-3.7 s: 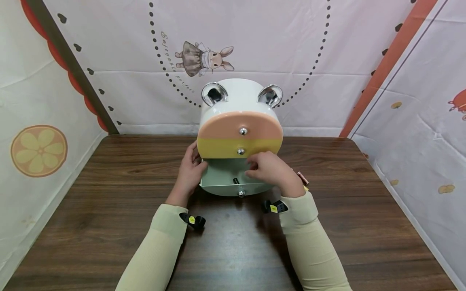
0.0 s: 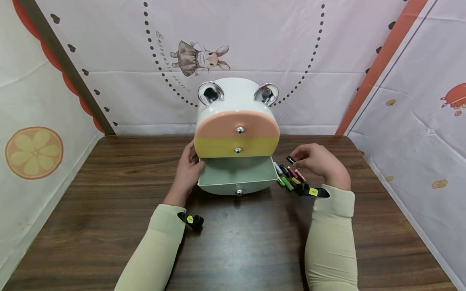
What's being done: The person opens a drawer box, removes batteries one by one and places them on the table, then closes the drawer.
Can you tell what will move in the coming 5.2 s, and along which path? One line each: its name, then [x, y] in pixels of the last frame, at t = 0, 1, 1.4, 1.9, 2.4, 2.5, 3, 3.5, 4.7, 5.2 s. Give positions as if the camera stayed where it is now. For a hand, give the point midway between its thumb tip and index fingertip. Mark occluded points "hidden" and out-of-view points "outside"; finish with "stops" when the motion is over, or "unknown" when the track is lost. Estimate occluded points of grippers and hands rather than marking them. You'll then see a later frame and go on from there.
black battery: [291, 160] [303, 176] [305, 180] [305, 185] [307, 186] stops
right hand: [292, 162] [305, 177] [306, 182] [306, 184] [305, 185] [305, 184] [300, 177] [282, 179] [230, 204] [232, 199]

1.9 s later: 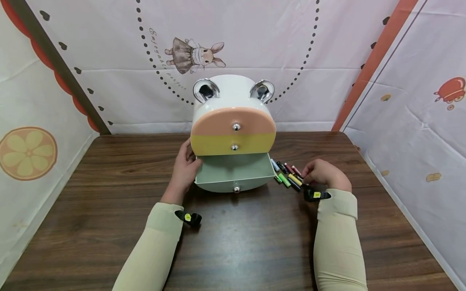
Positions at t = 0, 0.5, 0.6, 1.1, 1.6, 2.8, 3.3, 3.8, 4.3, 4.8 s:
green drawer with silver knob: [235, 176] [235, 176] [235, 176] [235, 176] [235, 176] [233, 177] [234, 176] [234, 173] [233, 169] [233, 165]
right hand: [302, 181] [302, 181] [302, 181] [297, 174] [279, 176] [228, 202] [229, 197] [230, 190] [230, 181] [229, 176]

